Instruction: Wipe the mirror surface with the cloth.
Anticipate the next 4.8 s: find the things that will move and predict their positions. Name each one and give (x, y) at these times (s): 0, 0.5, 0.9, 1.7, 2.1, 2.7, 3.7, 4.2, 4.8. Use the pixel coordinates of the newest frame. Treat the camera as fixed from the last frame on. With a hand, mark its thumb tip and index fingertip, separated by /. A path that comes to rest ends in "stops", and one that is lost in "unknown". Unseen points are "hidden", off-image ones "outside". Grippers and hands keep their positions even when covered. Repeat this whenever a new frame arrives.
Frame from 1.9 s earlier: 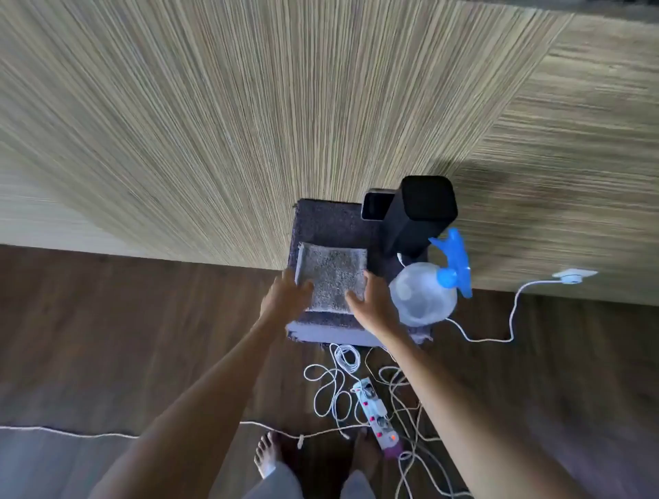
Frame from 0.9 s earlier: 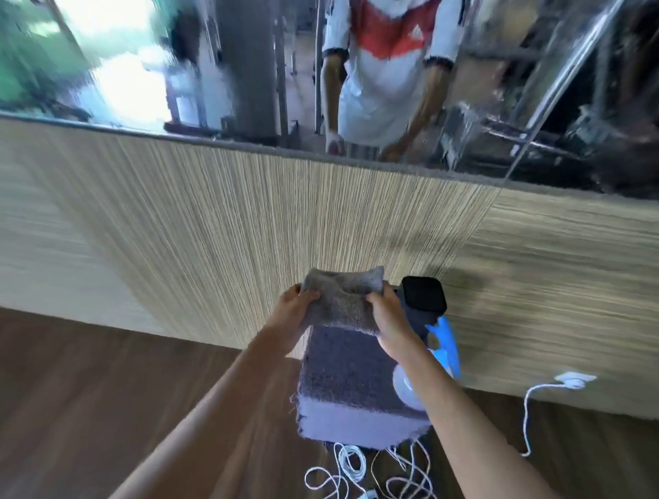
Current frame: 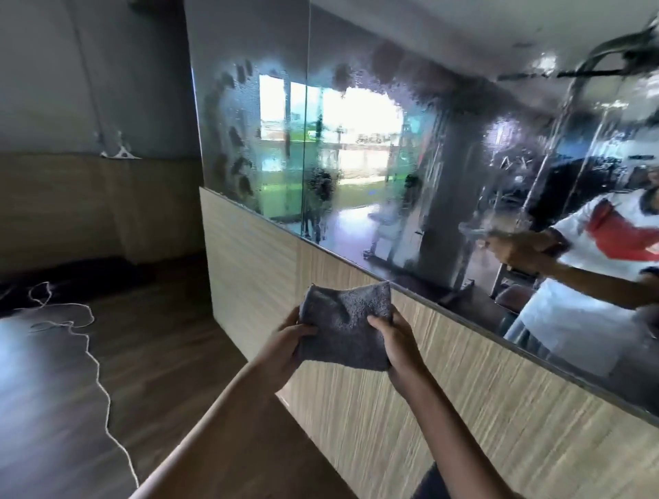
folded grey cloth: (346, 326) (246, 300) (231, 272) (251, 191) (249, 153) (270, 67) (269, 61) (269, 73) (276, 62)
left hand: (318, 335)/(326, 306) (229, 293)/(240, 290) (215, 264)/(223, 263) (240, 185)/(243, 183) (242, 147)/(238, 146) (259, 75)/(258, 51) (254, 68)/(250, 47) (248, 67)/(250, 50) (248, 69)/(248, 52)
right hand: (365, 319)/(360, 309) (268, 292)/(263, 278) (241, 258)/(245, 260) (264, 187)/(270, 178) (260, 158)/(253, 152) (270, 62)/(274, 44) (262, 61)/(261, 40) (263, 72)/(265, 52) (267, 61)/(272, 40)

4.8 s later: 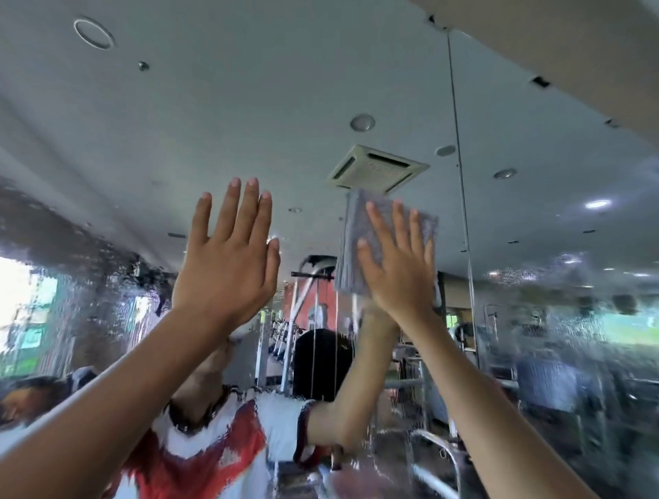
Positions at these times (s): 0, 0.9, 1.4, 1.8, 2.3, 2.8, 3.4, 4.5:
folded grey cloth: (387, 247) (344, 269) (347, 260) (373, 240) (374, 220) (377, 227) (377, 236) (343, 321)
left hand: (274, 236)/(256, 189) (270, 253)/(263, 204) (274, 267)/(265, 219) (270, 275)/(264, 224) (271, 278)/(262, 223) (267, 277)/(253, 221) (268, 280)/(254, 223) (267, 328)/(250, 264)
right hand: (361, 237)/(375, 203) (309, 265)/(318, 220) (312, 254)/(326, 210) (348, 218)/(370, 185) (345, 208)/(368, 171) (339, 220)/(365, 178) (337, 226)/(363, 186) (298, 334)/(310, 275)

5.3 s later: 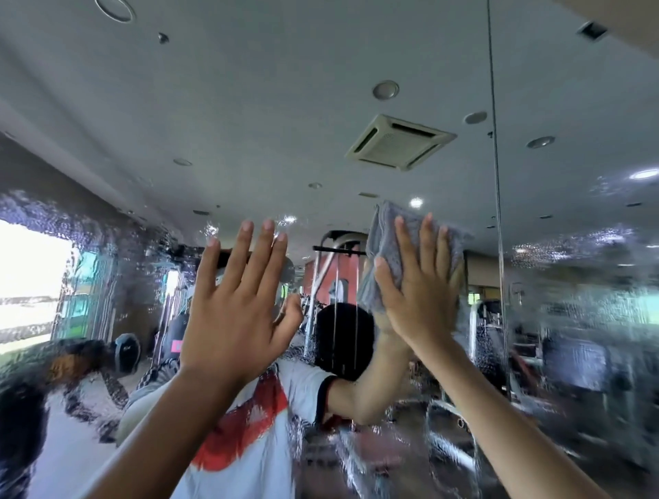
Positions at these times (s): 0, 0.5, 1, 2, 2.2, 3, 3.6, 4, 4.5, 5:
folded grey cloth: (412, 265) (404, 269) (409, 273) (410, 304) (372, 368) (403, 351) (373, 419) (378, 422) (382, 485) outside
left hand: (290, 294)/(271, 234) (289, 304)/(272, 245) (287, 324)/(268, 264) (268, 354)/(255, 292) (268, 353)/(254, 291) (269, 388)/(254, 327) (268, 391)/(252, 331) (260, 426)/(252, 364) (281, 484)/(279, 421) (276, 488)/(274, 425)
right hand: (383, 253)/(405, 215) (372, 254)/(398, 217) (375, 262)/(403, 227) (377, 295)/(404, 258) (327, 386)/(343, 324) (360, 338)/(390, 299) (323, 437)/(344, 373) (332, 427)/(359, 372) outside/(346, 441) outside/(355, 464)

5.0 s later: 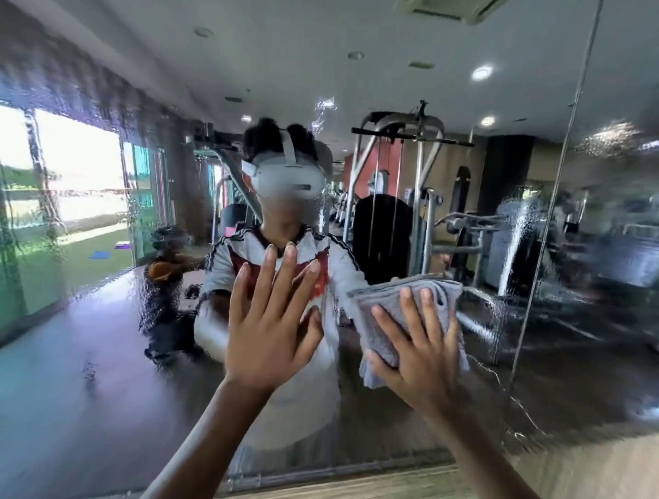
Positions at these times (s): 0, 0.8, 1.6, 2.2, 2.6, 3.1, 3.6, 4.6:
folded grey cloth: (408, 327) (382, 324) (407, 315) (390, 374) (386, 386) (403, 398) (423, 372) (412, 277)
left hand: (311, 304)/(307, 258) (310, 305)/(306, 261) (297, 345)/(295, 305) (297, 345)/(295, 304) (296, 346)/(295, 305) (294, 346)/(293, 306) (294, 347)/(291, 304) (289, 328)/(286, 288)
right hand: (368, 338)/(378, 294) (342, 337)/(355, 291) (369, 311)/(398, 271) (358, 394)/(355, 355) (352, 399)/(356, 359) (368, 415)/(375, 372) (391, 372)/(408, 333) (374, 268)/(408, 225)

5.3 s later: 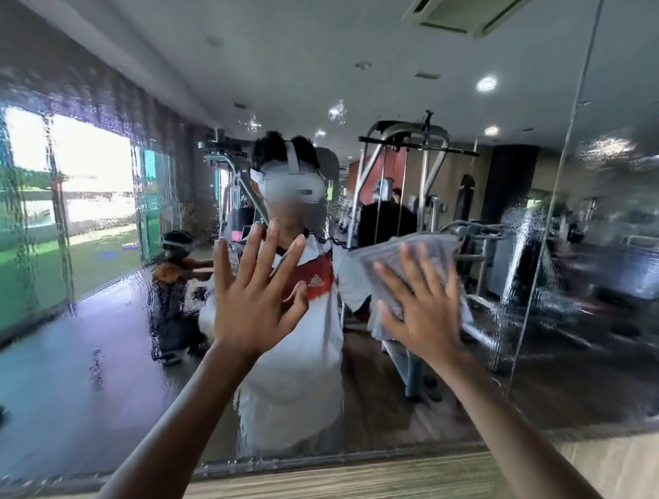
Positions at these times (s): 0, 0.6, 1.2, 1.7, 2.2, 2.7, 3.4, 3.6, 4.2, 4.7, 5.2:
folded grey cloth: (407, 284) (439, 232) (434, 189) (421, 192) (413, 198) (426, 213) (451, 108) (415, 139) (483, 3) outside outside
left hand: (301, 276)/(296, 232) (306, 245)/(296, 194) (309, 200)/(289, 173) (316, 198)/(312, 144) (319, 197)/(312, 143) (326, 193)/(314, 139) (314, 94)/(298, 32) (313, 95)/(299, 25) (308, 102)/(294, 37) (241, 71)/(238, 9) (222, 65)/outside
right hand: (377, 288)/(382, 249) (407, 222)/(438, 183) (387, 185)/(420, 135) (376, 193)/(398, 144) (386, 202)/(395, 159) (395, 214)/(409, 172) (426, 88)/(458, 49) (389, 149)/(391, 101) outside outside outside

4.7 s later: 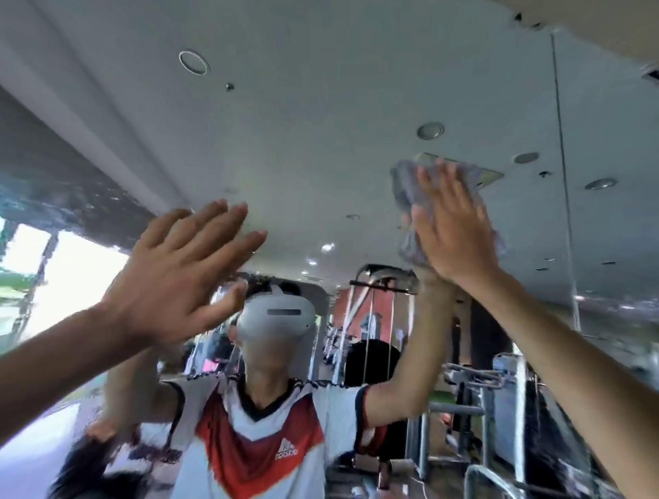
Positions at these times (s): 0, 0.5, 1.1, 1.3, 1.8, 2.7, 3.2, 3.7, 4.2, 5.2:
folded grey cloth: (443, 212) (414, 197) (374, 228) (354, 311) (364, 325) (352, 422) (372, 433) (349, 490) outside outside
left hand: (246, 281)/(255, 227) (229, 275)/(225, 212) (232, 299)/(228, 236) (234, 303)/(228, 242) (230, 320)/(225, 257) (195, 367)/(197, 302) (169, 395)/(166, 324) (142, 436)/(146, 364) (139, 439)/(143, 364) (133, 447)/(138, 374)
right hand: (418, 202)/(426, 165) (392, 181)/(412, 151) (340, 214)/(368, 178) (332, 325)/(318, 276) (345, 329)/(343, 278) (327, 413)/(337, 357) (360, 415)/(391, 368) (328, 463)/(369, 417) outside/(346, 476) outside

